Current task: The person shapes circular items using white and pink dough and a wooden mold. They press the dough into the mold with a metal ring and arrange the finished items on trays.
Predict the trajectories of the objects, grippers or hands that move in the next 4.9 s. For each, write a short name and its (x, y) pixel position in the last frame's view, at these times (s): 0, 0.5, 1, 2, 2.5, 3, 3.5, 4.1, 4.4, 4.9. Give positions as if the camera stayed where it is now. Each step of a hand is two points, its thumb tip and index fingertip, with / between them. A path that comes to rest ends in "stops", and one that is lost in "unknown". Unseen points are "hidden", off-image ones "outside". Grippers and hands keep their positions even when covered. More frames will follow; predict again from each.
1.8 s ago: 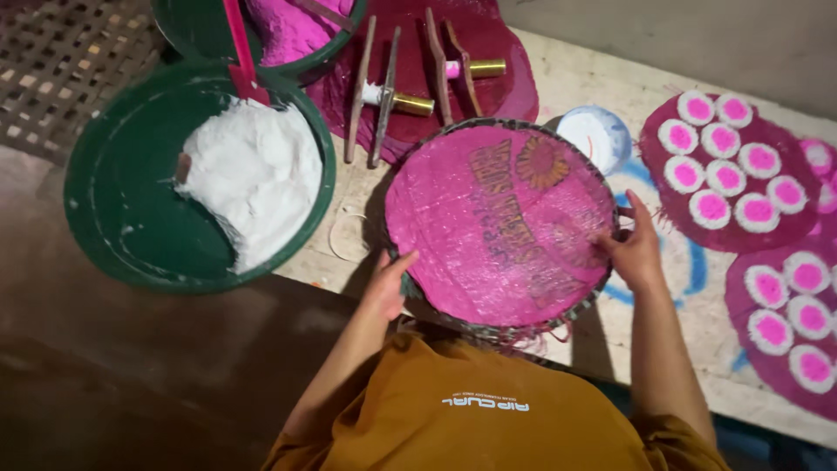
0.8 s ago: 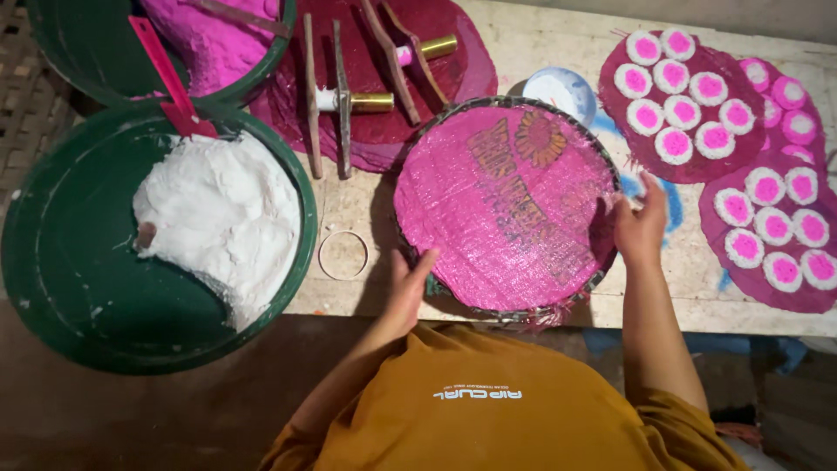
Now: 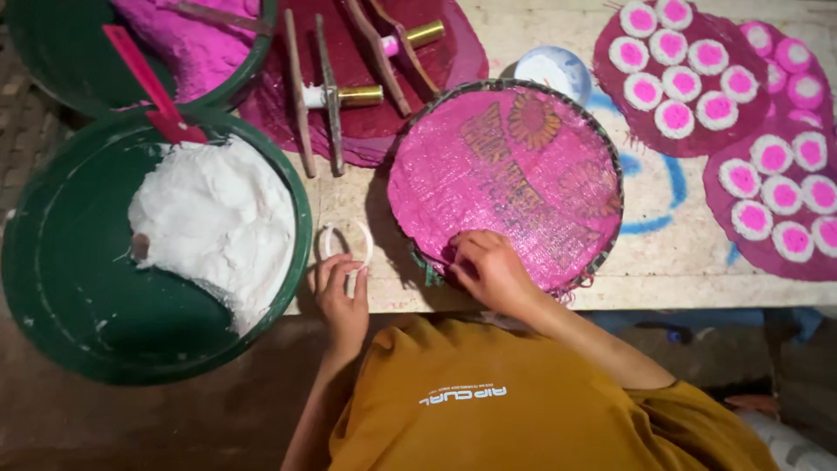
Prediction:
round pink printed plastic sheet: (505, 191) (491, 190) (514, 136) (505, 191) stops
thin pale ring mold: (347, 246) (358, 215) (338, 230) (470, 242) (455, 242) (443, 230) (449, 225) stops
wooden white-dough press with brass nozzle: (326, 97) (326, 97) (326, 97) (326, 97) (331, 92) (460, 66) (497, 191) (449, 195) (461, 183) (457, 202)
left hand: (364, 270)/(359, 266) (373, 246)/(367, 244) (361, 255)/(354, 254) (432, 272)/(446, 256) (334, 283)/(342, 276) (427, 232)/(418, 211) (386, 137)/(434, 131) (340, 141)/(369, 149) (365, 136)/(388, 144) (362, 148)/(388, 153)
right hand: (455, 275)/(460, 256) (532, 194)/(546, 182) (671, 110)/(651, 94) (470, 150)/(473, 131) (314, 142)/(359, 89) (480, 139)/(463, 118) (569, 215)/(532, 244) (495, 202)/(522, 248) (500, 191)/(520, 211) (507, 207)/(525, 237)

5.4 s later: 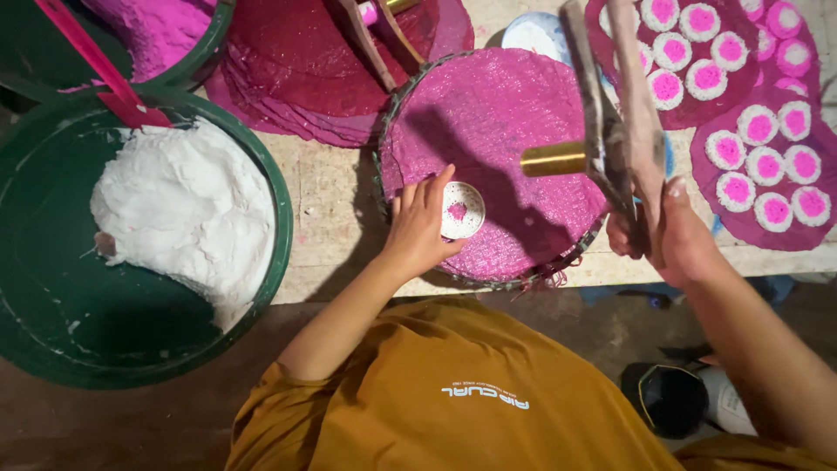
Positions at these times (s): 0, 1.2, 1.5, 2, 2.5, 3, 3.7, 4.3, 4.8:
thin pale ring mold: (458, 211) (432, 173) stops
wooden white-dough press with brass nozzle: (615, 150) outside outside outside outside outside (53, 329) (91, 303) outside
wooden-handled white-dough knife: (105, 245) (105, 245) (105, 245) (105, 245) (103, 251) (271, 273) (184, 257) (205, 255) (160, 219)
left hand: (465, 245)/(444, 168) (342, 428)/(375, 379) (153, 438)/(174, 390) outside (45, 353)/outside (17, 355)/outside (169, 315)/(106, 268) (177, 296)/(126, 252) (21, 247)/outside
right hand: (683, 175)/(613, 203) outside/(449, 431) (328, 435)/(338, 377) (74, 266)/(29, 253) (113, 240)/(116, 237) (294, 265)/(245, 285) (161, 304)/(158, 287) (156, 309)/(137, 299) (98, 300)/(6, 274)

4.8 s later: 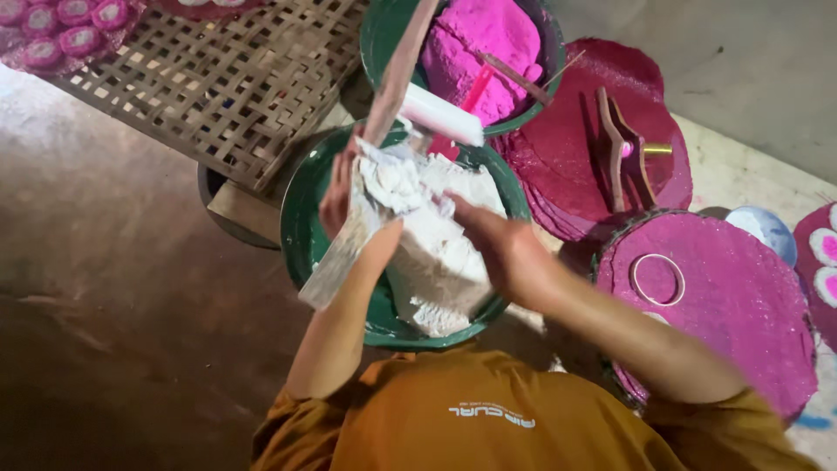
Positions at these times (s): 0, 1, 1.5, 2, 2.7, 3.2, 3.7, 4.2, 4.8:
wooden white-dough press with brass nozzle: (379, 177) (477, 225) (580, 349) (686, 298) outside outside (729, 331) (740, 287) (699, 268)
wooden-handled white-dough knife: (445, 207) (414, 266) (403, 287) stops
left hand: (399, 184)/(358, 138) (452, 278)/(479, 253) (558, 337)/(573, 301) (659, 301)/(662, 261) (628, 313)/(644, 290) (630, 319)/(658, 305) (685, 214)/(741, 203) (661, 205)/(684, 188) (613, 181)/(635, 186)
right hand: (471, 241)/(448, 198) (567, 214)/(535, 157) (625, 380)/(639, 384) (754, 412)/(709, 337) outside/(813, 352) outside/(802, 362) outside/(715, 381) (828, 334)/(760, 358) (753, 290)/(725, 346)

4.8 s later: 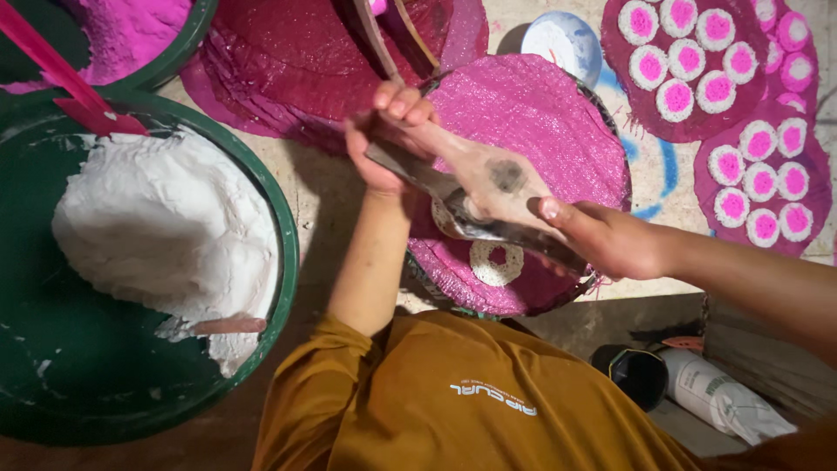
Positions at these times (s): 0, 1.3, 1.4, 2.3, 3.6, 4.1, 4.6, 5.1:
thin pale ring mold: (460, 209) (464, 216) (466, 217) (453, 177) (448, 200) (448, 200) (448, 200) (455, 196)
wooden white-dough press with brass nozzle: (487, 190) (636, 218) (636, 224) (640, 219) (478, 174) (455, 170) (593, 144) (643, 207)
left hand: (355, 116)/(383, 111) (464, 251)/(460, 167) (464, 250)/(461, 165) (442, 211)/(446, 201) (363, 109)/(389, 118) (338, 98)/(368, 113) (446, 183)/(434, 121) (448, 229)/(451, 149)
right hand: (541, 199)/(541, 253) (723, 281)/(621, 266) (721, 287)/(626, 263) (715, 292)/(610, 266) (524, 186)/(532, 210) (499, 190)/(511, 219) (645, 179)/(605, 215) (697, 260)/(617, 242)

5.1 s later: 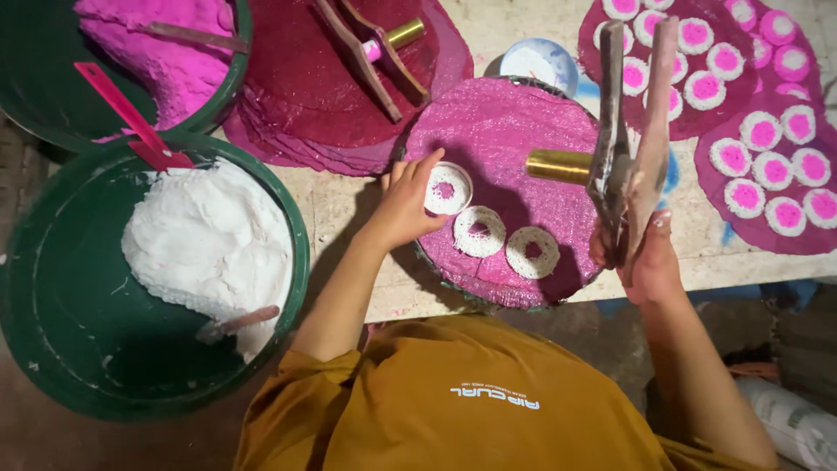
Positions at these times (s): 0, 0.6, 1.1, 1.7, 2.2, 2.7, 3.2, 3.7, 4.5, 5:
thin pale ring mold: (445, 188) (448, 165) (453, 174) (441, 187) (441, 187) (441, 187) (441, 188) (477, 144) stops
wooden white-dough press with brass nozzle: (619, 174) (644, 193) (585, 166) (443, 158) (453, 146) (483, 144) (585, 168) (612, 196) (506, 444) (372, 297)
left hand: (446, 222)/(438, 148) (413, 175)/(397, 139) (446, 186)/(432, 154) (344, 103)/(360, 117) (363, 94)/(373, 112) (394, 86)/(407, 101) (441, 220)/(434, 150) (509, 176)/(501, 95) (501, 398)/(517, 376) (339, 318)/(364, 295)
right hand: (675, 213)/(605, 214) (693, 231)/(618, 231) (639, 193)/(576, 204) (485, 160)/(493, 182) (492, 154)/(503, 166) (530, 147)/(545, 171) (630, 201)/(583, 230) (641, 236)/(586, 269) (594, 462)/(588, 376) (578, 261)/(584, 249)

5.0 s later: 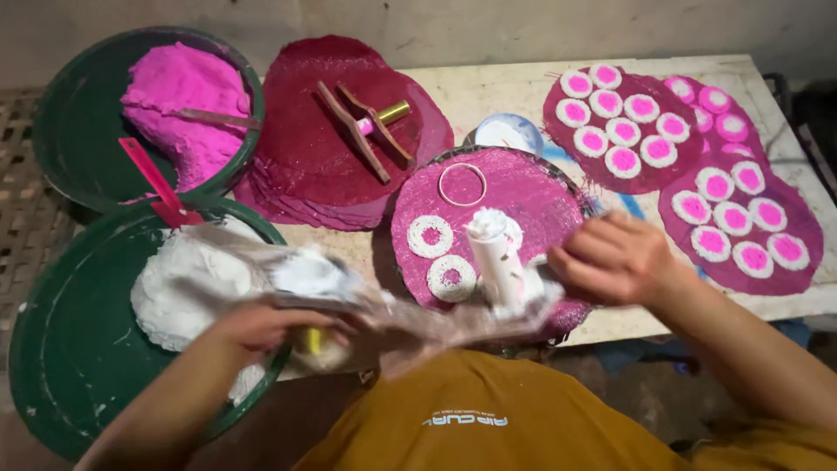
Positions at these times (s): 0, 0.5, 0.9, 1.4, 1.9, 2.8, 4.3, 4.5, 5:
wooden white-dough press with brass nozzle: (373, 301) (429, 279) (427, 283) (415, 286) (279, 289) (246, 304) (292, 281) (298, 285) (277, 290)
left hand: (341, 322)/(365, 306) (416, 320)/(420, 315) (412, 322)/(418, 314) (398, 321)/(403, 312) (295, 324)/(308, 305) (275, 340)/(279, 328) (312, 312)/(310, 308) (315, 316)/(316, 312) (298, 319)/(296, 302)
right hand: (550, 271)/(554, 259) (529, 303)/(535, 300) (524, 285)/(503, 317) (512, 279)/(490, 280) (409, 212)/(407, 214) (385, 190)/(382, 192) (440, 217)/(418, 183) (431, 243)/(431, 189) (445, 231)/(441, 209)

